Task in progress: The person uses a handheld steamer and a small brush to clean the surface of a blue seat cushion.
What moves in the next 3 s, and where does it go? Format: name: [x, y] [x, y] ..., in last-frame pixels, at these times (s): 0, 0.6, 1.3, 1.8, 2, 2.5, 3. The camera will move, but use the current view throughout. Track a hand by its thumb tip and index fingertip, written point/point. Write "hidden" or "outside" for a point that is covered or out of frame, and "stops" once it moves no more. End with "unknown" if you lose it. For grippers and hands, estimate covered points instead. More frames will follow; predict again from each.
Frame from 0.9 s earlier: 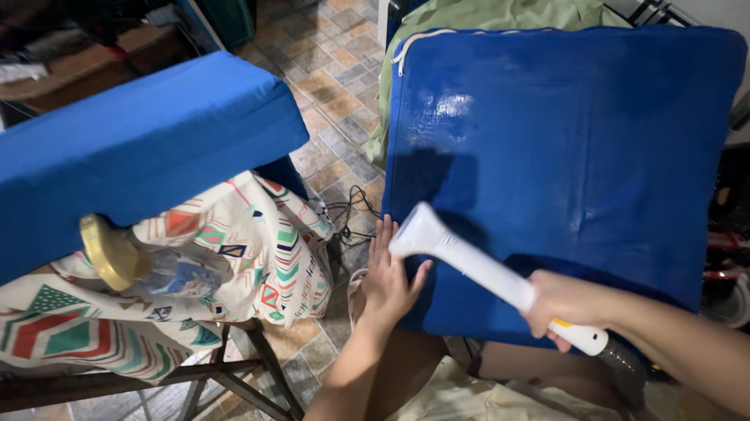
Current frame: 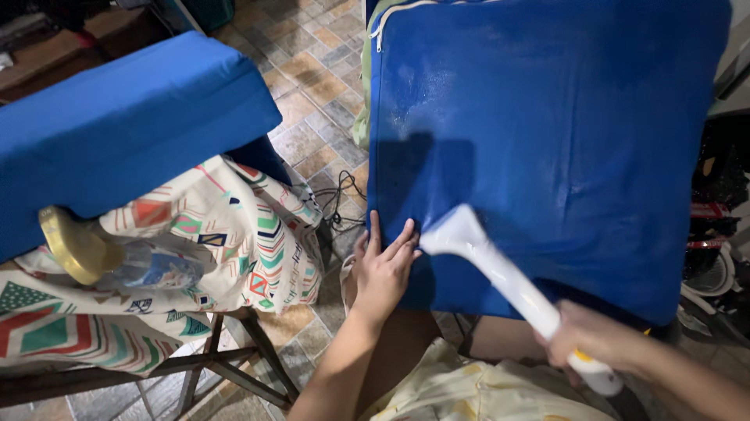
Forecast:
white handheld steamer wand: [516, 289] [549, 307] [503, 238] [566, 171] [561, 141] [575, 288] [529, 326]
left hand: [418, 251]/[415, 237] [410, 244]/[410, 234] [350, 247]/[358, 249] [344, 210]/[345, 204] [437, 214]/[430, 185] [464, 237]/[462, 198] [455, 220]/[458, 212]
right hand: [551, 356]/[548, 341] [582, 378]/[586, 358] [525, 314]/[522, 304] [544, 235]/[545, 234] [528, 195]/[534, 205] [578, 345]/[591, 351] [559, 414]/[569, 403]

